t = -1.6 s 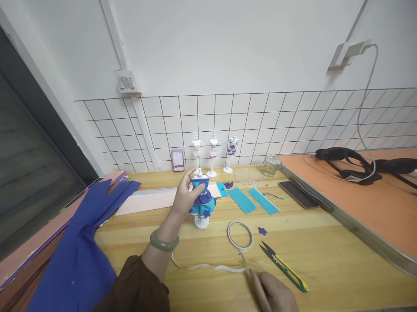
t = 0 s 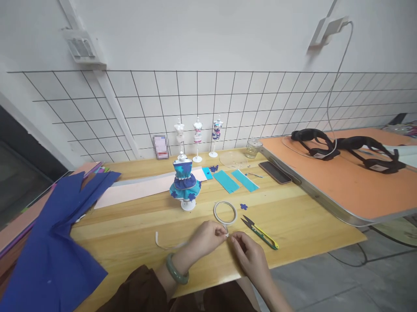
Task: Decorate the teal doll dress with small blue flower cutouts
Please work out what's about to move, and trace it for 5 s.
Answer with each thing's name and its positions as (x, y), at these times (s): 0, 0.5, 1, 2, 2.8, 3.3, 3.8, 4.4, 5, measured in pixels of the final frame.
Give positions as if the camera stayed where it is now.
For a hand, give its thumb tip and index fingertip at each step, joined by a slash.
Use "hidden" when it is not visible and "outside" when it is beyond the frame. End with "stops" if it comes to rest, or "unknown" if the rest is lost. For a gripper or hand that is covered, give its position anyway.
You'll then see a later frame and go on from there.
yellow and black thread snips: (261, 233) (261, 233) (261, 233) (253, 227) (235, 236) (232, 234) (232, 234) (233, 235) (234, 239)
left hand: (226, 236)/(228, 237) (226, 238)/(227, 239) (226, 237)/(232, 236) (228, 234)/(230, 233) (229, 235)/(229, 230) (229, 235)/(231, 230) (229, 236)/(231, 232) (228, 238)/(231, 231) (227, 230)/(228, 217)
right hand: (232, 238)/(230, 241) (233, 238)/(232, 242) (234, 238)/(232, 242) (255, 234)/(253, 226) (239, 239)/(236, 245) (236, 237)/(233, 244) (237, 238)/(234, 243) (237, 240)/(235, 232) (237, 245)/(235, 233)

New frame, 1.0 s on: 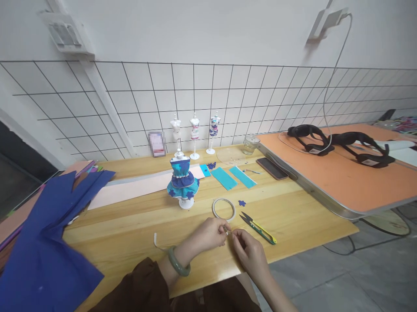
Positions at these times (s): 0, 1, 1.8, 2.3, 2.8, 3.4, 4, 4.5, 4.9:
yellow and black thread snips: (258, 228) (252, 224) (235, 235) (233, 233) (233, 233) (234, 233) (236, 238) (230, 242) (229, 243)
left hand: (225, 235)/(231, 233) (227, 232)/(229, 230) (228, 233)/(228, 227) (229, 233)/(230, 228) (229, 234)/(230, 229) (228, 236)/(231, 228) (226, 228)/(227, 215) (226, 231)/(227, 213) (224, 232)/(224, 211)
right hand: (233, 236)/(231, 239) (254, 231)/(252, 223) (239, 237)/(235, 243) (236, 235)/(233, 241) (236, 235)/(233, 241) (236, 237)/(234, 230) (237, 242)/(234, 231) (234, 250)/(231, 239) (235, 253)/(230, 243)

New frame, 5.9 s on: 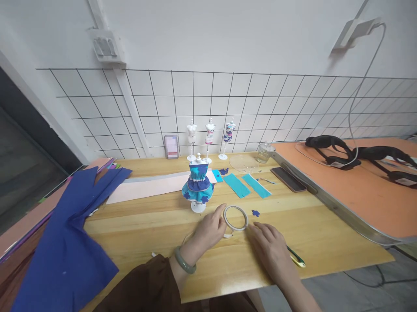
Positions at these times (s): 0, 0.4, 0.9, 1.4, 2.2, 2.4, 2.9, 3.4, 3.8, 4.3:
left hand: (222, 220)/(227, 205) (223, 218)/(228, 210) (227, 222)/(233, 215) (230, 225)/(238, 219) (229, 224)/(236, 216) (229, 227)/(236, 219) (191, 172)/(186, 162) (204, 158)/(199, 152) (203, 156)/(200, 155) (204, 158)/(198, 150)
right hand: (256, 239)/(249, 228) (233, 222)/(228, 221) (234, 217)/(230, 220) (237, 219)/(234, 223) (245, 224)/(242, 227) (249, 228)/(244, 230) (254, 235)/(249, 235) (252, 233)/(247, 234) (249, 235)/(246, 239) (238, 228)/(236, 224)

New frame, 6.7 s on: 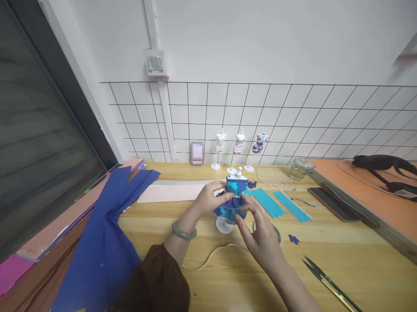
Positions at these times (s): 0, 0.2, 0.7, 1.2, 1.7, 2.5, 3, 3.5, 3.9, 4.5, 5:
mini mannequin with teal and blue dress: (232, 201) (232, 202) (232, 202) (230, 203) (232, 203) (233, 203) (233, 202) (235, 203) (235, 204) (234, 216) (243, 223)
left hand: (234, 195)/(238, 189) (235, 195)/(239, 191) (233, 197)/(236, 188) (217, 177)/(225, 173) (235, 190)/(233, 172) (235, 194)/(234, 174) (233, 194)/(228, 167) (246, 193)/(252, 175) (238, 179)/(245, 173) (232, 176)/(234, 172) (241, 194)/(242, 178)
right hand: (239, 217)/(240, 212) (238, 218)/(240, 213) (254, 223)/(258, 220) (258, 226)/(260, 222) (257, 222)/(259, 218) (246, 187)/(257, 175) (265, 218)/(269, 209) (268, 233)/(271, 223) (272, 234)/(274, 224) (270, 235)/(269, 225) (271, 226)/(275, 210)

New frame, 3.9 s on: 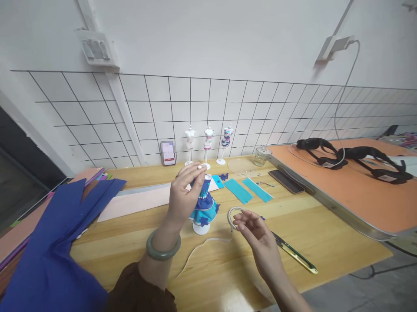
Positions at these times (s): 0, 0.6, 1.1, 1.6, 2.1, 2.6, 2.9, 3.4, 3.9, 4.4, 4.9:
mini mannequin with teal and blue dress: (203, 203) (203, 216) (211, 222) (210, 224) (207, 231) (208, 234) (207, 236) (206, 234) (204, 231) (206, 237) (205, 236)
left hand: (204, 177)/(210, 170) (197, 175)/(200, 171) (206, 192)/(207, 176) (207, 206)/(211, 182) (197, 211)/(205, 188) (201, 220)/(210, 194) (202, 223)/(212, 196) (202, 225)/(212, 196) (205, 228)/(215, 199) (197, 218)/(206, 193) (200, 222)/(210, 195)
right hand: (241, 223)/(242, 213) (238, 225)/(238, 215) (237, 217)/(239, 201) (221, 229)/(225, 200) (229, 211)/(225, 218) (220, 208)/(220, 219) (218, 207)/(218, 218) (217, 207)/(218, 218) (216, 208)/(215, 218) (212, 207)/(213, 219) (216, 211)/(213, 213)

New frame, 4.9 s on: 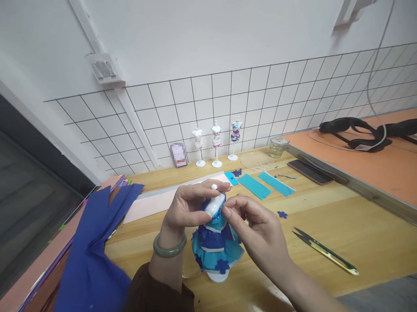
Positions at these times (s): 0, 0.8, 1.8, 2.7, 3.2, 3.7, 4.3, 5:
mini mannequin with teal and blue dress: (216, 235) (212, 238) (223, 226) (220, 222) (216, 202) (219, 198) stops
left hand: (210, 221)/(218, 194) (209, 217)/(218, 188) (225, 203)/(234, 184) (222, 201)/(236, 184) (215, 186)/(221, 169) (214, 184)/(219, 166) (215, 184)/(222, 167) (216, 185)/(223, 179)
right hand: (227, 210)/(224, 212) (224, 210)/(221, 207) (233, 207)/(230, 202) (232, 197)/(236, 192) (288, 204)/(286, 205) (283, 213)/(284, 219) (286, 213)/(285, 220) (296, 212)/(295, 217)

